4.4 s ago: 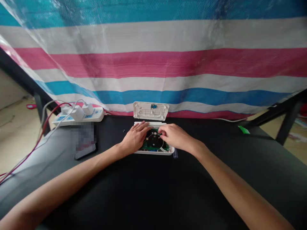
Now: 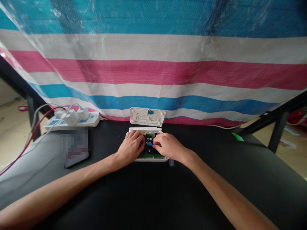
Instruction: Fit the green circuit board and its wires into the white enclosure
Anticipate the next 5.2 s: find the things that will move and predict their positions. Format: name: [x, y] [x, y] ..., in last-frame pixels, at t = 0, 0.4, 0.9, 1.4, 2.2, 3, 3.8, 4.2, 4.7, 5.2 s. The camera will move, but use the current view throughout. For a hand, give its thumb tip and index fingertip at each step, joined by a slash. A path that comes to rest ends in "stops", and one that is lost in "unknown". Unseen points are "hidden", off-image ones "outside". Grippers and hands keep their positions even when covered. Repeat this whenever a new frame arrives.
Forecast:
left hand: [145, 143]/[144, 143] [145, 142]/[144, 143] [144, 143]/[147, 141] [144, 142]/[147, 137] [143, 162]/[147, 134] [139, 163]/[148, 134] [138, 162]/[147, 135] [137, 163]/[148, 135] stops
right hand: [153, 145]/[155, 149] [151, 144]/[154, 148] [154, 139]/[156, 142] [155, 139]/[155, 141] [154, 148]/[148, 141] [152, 152]/[145, 139] [150, 155]/[145, 139] [152, 155]/[148, 142] [152, 155]/[151, 142] [153, 155]/[152, 139]

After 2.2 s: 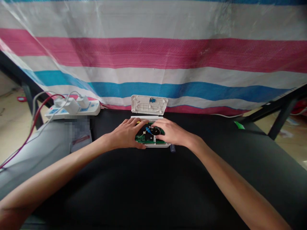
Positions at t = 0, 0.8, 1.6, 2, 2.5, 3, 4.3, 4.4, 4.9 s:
green circuit board: [149, 135] [148, 135] [148, 136] [148, 136] [148, 136] [149, 135] [148, 132] [147, 132] [161, 117]
thin white wire with blue connector: [148, 130] [148, 130] [148, 130] [148, 130] [148, 130] [148, 130] [150, 129] [149, 128] [153, 126]
left hand: [145, 148]/[149, 122] [141, 150]/[150, 122] [140, 149]/[149, 123] [139, 149]/[150, 123] [138, 150]/[149, 124] [138, 150]/[148, 123] [140, 143]/[149, 116] [142, 141]/[149, 113] [137, 141]/[135, 130]
right hand: [155, 136]/[149, 129] [154, 140]/[147, 128] [152, 142]/[147, 127] [153, 142]/[150, 130] [154, 142]/[152, 130] [155, 142]/[154, 127] [154, 148]/[145, 117] [154, 147]/[147, 117] [166, 132]/[158, 110]

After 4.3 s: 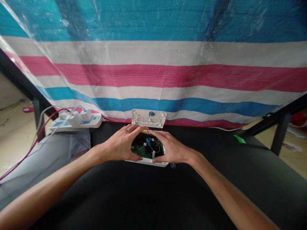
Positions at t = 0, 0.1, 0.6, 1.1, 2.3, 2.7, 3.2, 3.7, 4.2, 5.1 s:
green circuit board: [147, 146] [146, 146] [159, 131] [150, 137] [149, 149] stops
thin white wire with blue connector: [149, 143] [149, 142] [153, 139] [157, 137] [151, 144] stops
left hand: [140, 157]/[149, 129] [141, 156]/[149, 127] [136, 155]/[135, 143] [132, 138]/[133, 140] [138, 160]/[144, 136] [139, 161]/[146, 136] [136, 167]/[147, 137] stops
right hand: [153, 163]/[145, 131] [153, 161]/[146, 130] [165, 146]/[157, 123] [157, 155]/[150, 130] [155, 159]/[147, 138] [156, 158]/[152, 139] [158, 159]/[155, 143] stops

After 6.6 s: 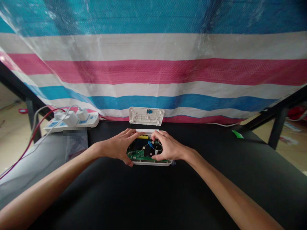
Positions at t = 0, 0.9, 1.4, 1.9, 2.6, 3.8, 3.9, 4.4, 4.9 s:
thin white wire with blue connector: [150, 144] [150, 143] [149, 143] [149, 142] [146, 144] [144, 142] stops
left hand: [132, 167]/[145, 134] [132, 167]/[145, 135] [131, 167]/[145, 135] [131, 166]/[146, 137] [133, 164]/[144, 135] [147, 146]/[147, 139] [145, 143]/[146, 141] [143, 142]/[147, 138] [139, 139]/[146, 138]
right hand: [154, 158]/[153, 142] [154, 157]/[154, 143] [154, 157]/[154, 142] [153, 157]/[152, 143] [156, 140]/[154, 136] [155, 137]/[154, 139] [155, 137]/[154, 139] [155, 138]/[154, 139] [157, 136]/[155, 136]

